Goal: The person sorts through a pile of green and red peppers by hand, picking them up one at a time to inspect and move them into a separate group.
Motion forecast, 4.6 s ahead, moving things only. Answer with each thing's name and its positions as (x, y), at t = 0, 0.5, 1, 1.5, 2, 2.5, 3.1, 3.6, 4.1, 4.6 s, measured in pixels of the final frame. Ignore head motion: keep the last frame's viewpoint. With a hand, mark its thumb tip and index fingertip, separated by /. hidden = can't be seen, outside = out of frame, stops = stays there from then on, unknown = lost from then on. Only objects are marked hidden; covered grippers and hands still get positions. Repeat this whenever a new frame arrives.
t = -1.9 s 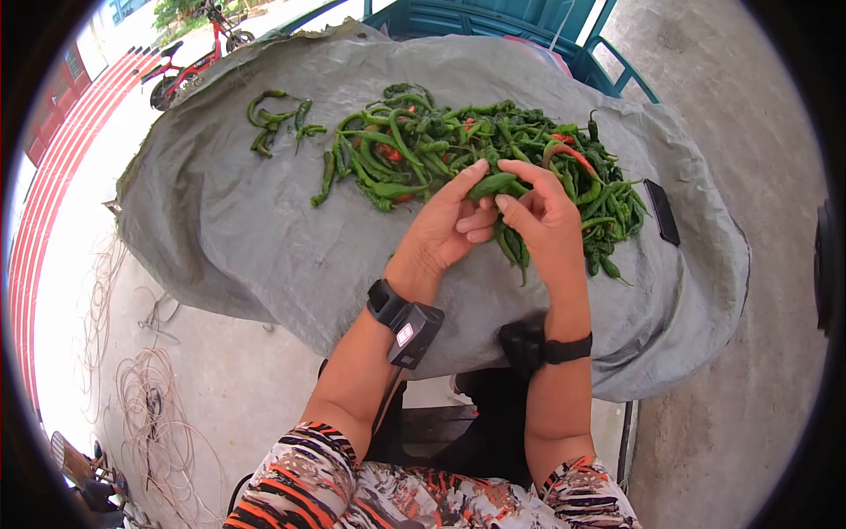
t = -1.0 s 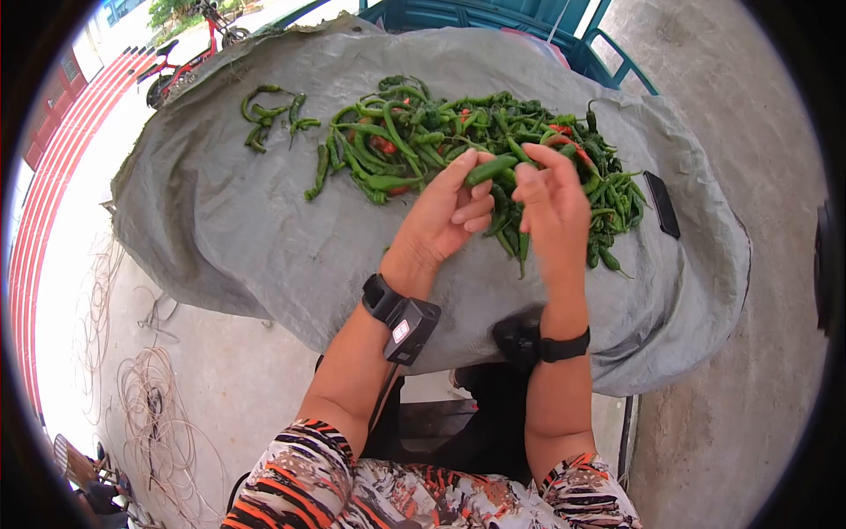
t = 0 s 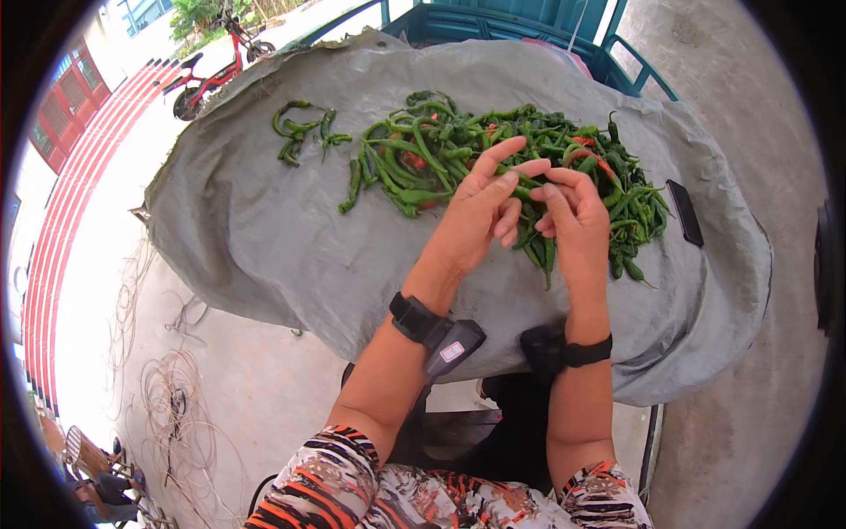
handful of green peppers: (410, 186) (410, 186) (437, 160) (445, 158) (462, 124) (440, 158) (386, 148) (390, 155) stops
long bright green pepper: hidden hidden hidden hidden hidden (467, 178) (479, 139) hidden hidden hidden
tapered green pepper: hidden hidden hidden hidden hidden hidden hidden (420, 154) (428, 169) (504, 121)
left hand: (510, 170)/(518, 141) (490, 171)/(476, 126) (432, 193)/(461, 144) (432, 182)/(466, 164) (463, 114)/(441, 83) (433, 150)/(420, 127) (383, 142)/(383, 130) (382, 142)/(394, 126) (392, 156)/(401, 135) (397, 159)/(401, 138)
right hand: (546, 187)/(545, 177) (570, 174)/(568, 168) (564, 179)/(578, 157) (546, 184)/(552, 164) (532, 185)/(538, 164) (496, 196)/(499, 174) (529, 168)/(527, 157) (461, 183)/(466, 162) (481, 145)/(478, 144) (560, 141)/(552, 125)

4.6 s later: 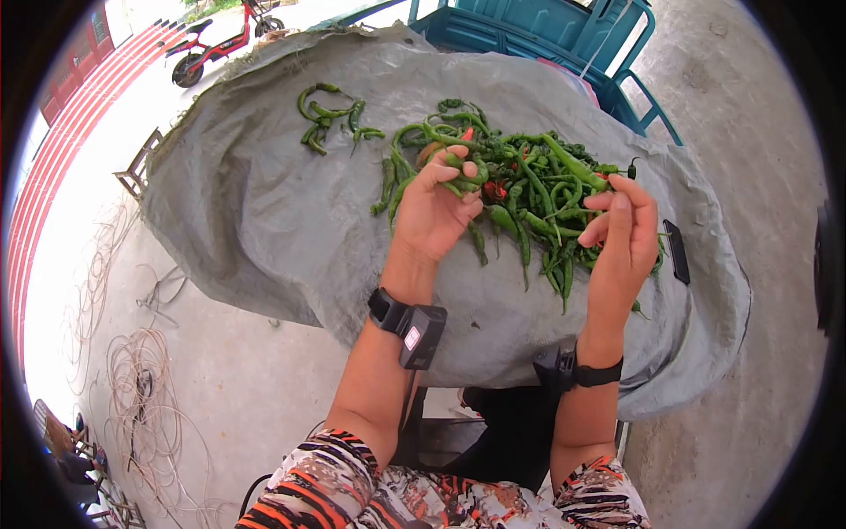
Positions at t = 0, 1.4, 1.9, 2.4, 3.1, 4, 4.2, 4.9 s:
handful of green peppers: (456, 172) (456, 177) (434, 167) hidden hidden hidden hidden hidden
stubby dark green pepper: hidden hidden hidden hidden hidden hidden (502, 121) (467, 151)
slim red pepper: (467, 135) (467, 135) (467, 135) (467, 135) (467, 135) (483, 128) (500, 100) (452, 150)
left hand: (452, 171)/(459, 151) (511, 191)/(525, 190) (475, 178)/(467, 163) (443, 183)/(430, 152) (453, 210)/(443, 197) (479, 155)/(474, 124) (506, 139)/(496, 109) (480, 165)/(486, 164)
right hand: (623, 195)/(614, 177) (569, 202)/(563, 197) (572, 208)/(575, 191) (538, 225)/(541, 200) (506, 242)/(503, 226) (586, 229)/(598, 205) (584, 227)/(596, 202) (533, 228)/(543, 199)

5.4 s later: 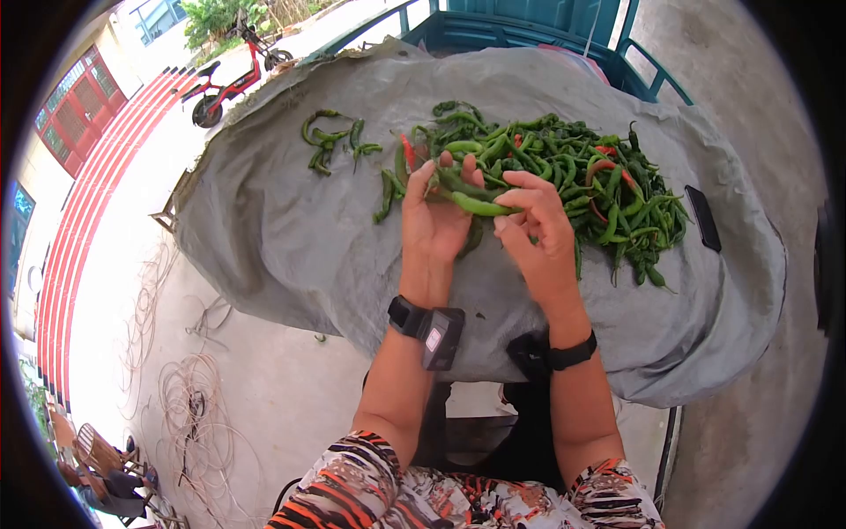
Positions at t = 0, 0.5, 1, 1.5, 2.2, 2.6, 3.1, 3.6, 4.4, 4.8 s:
curved light green pepper: (480, 206) (527, 179) (536, 185) hidden hidden hidden hidden hidden hidden hidden
dark green pepper: (464, 186) (477, 191) (534, 159) hidden hidden hidden hidden hidden hidden hidden
stubby dark green pepper: (422, 149) (423, 151) (427, 150) (487, 179) (490, 173) (501, 194) (572, 163) hidden hidden hidden
slim red pepper: (408, 152) (410, 149) (416, 142) (497, 143) (479, 144) (514, 163) (469, 158) (459, 173) (536, 169) (509, 170)
yellow-brown pepper: hidden (453, 196) (452, 193) (491, 235) (499, 229) (483, 249) (478, 224) (461, 219) (500, 240) (468, 226)
short bright green pepper: hidden hidden hidden hidden hidden hidden (499, 188) (514, 156) hidden hidden
long arched green pepper: hidden hidden hidden hidden hidden hidden (455, 161) (430, 158) (521, 190) (521, 182)
left hand: (432, 164)/(446, 157) (435, 164)/(449, 154) (441, 172)/(439, 139) (509, 209)/(518, 178) (510, 186)/(509, 159) (515, 213)/(518, 187) (474, 165)/(495, 165) (445, 153)/(473, 145) (504, 183)/(518, 181) (483, 173)/(490, 168)
right hand: (502, 221)/(502, 198) (528, 188)/(533, 169) (566, 173)/(578, 160) (535, 178)/(530, 170) (544, 186)/(545, 162) (529, 190)/(520, 189) (566, 173)/(575, 162) (520, 189)/(524, 165) (563, 168)/(547, 165) (580, 169)/(563, 164)

